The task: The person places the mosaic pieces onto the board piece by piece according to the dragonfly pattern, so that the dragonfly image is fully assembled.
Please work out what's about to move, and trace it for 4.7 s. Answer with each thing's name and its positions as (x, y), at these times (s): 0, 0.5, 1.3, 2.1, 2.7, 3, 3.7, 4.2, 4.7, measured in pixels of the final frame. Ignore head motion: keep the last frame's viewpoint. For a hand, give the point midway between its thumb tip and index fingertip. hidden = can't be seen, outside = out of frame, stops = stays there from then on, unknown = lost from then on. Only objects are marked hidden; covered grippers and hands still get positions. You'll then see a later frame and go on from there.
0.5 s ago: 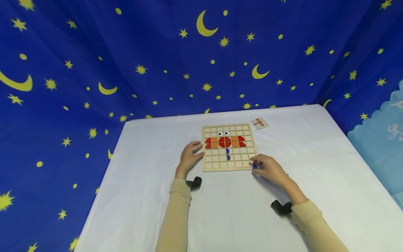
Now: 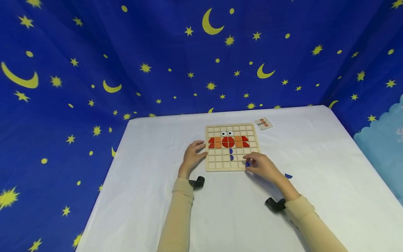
blue semicircle mosaic piece: (247, 165) (239, 162) (235, 163) (233, 165) stops
right hand: (243, 164) (235, 161) (232, 166) (231, 166) (244, 163) (254, 163) (267, 167) (269, 170) (267, 172)

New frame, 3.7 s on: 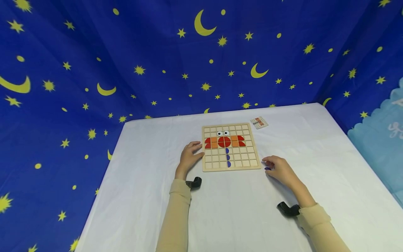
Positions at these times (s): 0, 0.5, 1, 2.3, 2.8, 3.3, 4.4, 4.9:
blue semicircle mosaic piece: (268, 169) (266, 171) (267, 171) (256, 162) (244, 155) (237, 154) (223, 150) (224, 150)
right hand: (263, 166) (264, 169) (263, 170) (255, 160) (243, 154) (234, 152) (219, 149) (220, 150)

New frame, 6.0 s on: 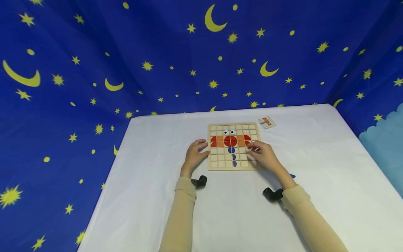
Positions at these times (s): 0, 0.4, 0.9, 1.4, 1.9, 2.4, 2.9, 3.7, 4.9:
blue semicircle mosaic piece: (293, 176) (293, 176) (293, 176) (293, 176) (293, 176) (292, 174) (290, 175) (290, 175) (261, 160)
right hand: (247, 149) (259, 154) (269, 158) (277, 164) (287, 173) (291, 172) (288, 173) (288, 174) (260, 158)

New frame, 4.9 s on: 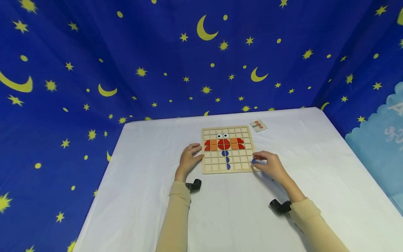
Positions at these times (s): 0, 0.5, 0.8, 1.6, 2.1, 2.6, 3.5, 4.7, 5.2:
blue semicircle mosaic piece: (254, 162) (242, 158) (236, 158) (225, 159) stops
right hand: (252, 160) (241, 156) (234, 156) (222, 157) (222, 158) (222, 159) (221, 159) (242, 156) (254, 161)

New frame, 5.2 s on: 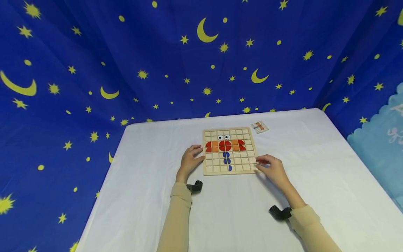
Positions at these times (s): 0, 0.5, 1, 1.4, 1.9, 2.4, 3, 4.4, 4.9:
blue semicircle mosaic piece: (277, 180) (277, 180) (277, 180) (277, 180) (278, 180) (276, 179) (276, 178) (244, 163) (233, 163)
right hand: (255, 163) (267, 168) (273, 174) (275, 178) (274, 179) (273, 179) (275, 177) (242, 163) (231, 163)

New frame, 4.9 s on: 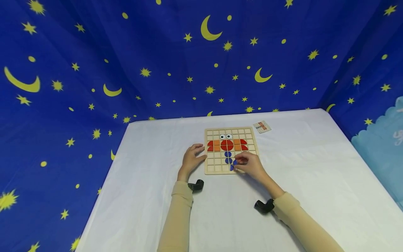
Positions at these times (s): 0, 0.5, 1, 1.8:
blue semicircle mosaic piece: (235, 163) (228, 166) (228, 167) hidden
right hand: (233, 163) (226, 166) (225, 168) unknown

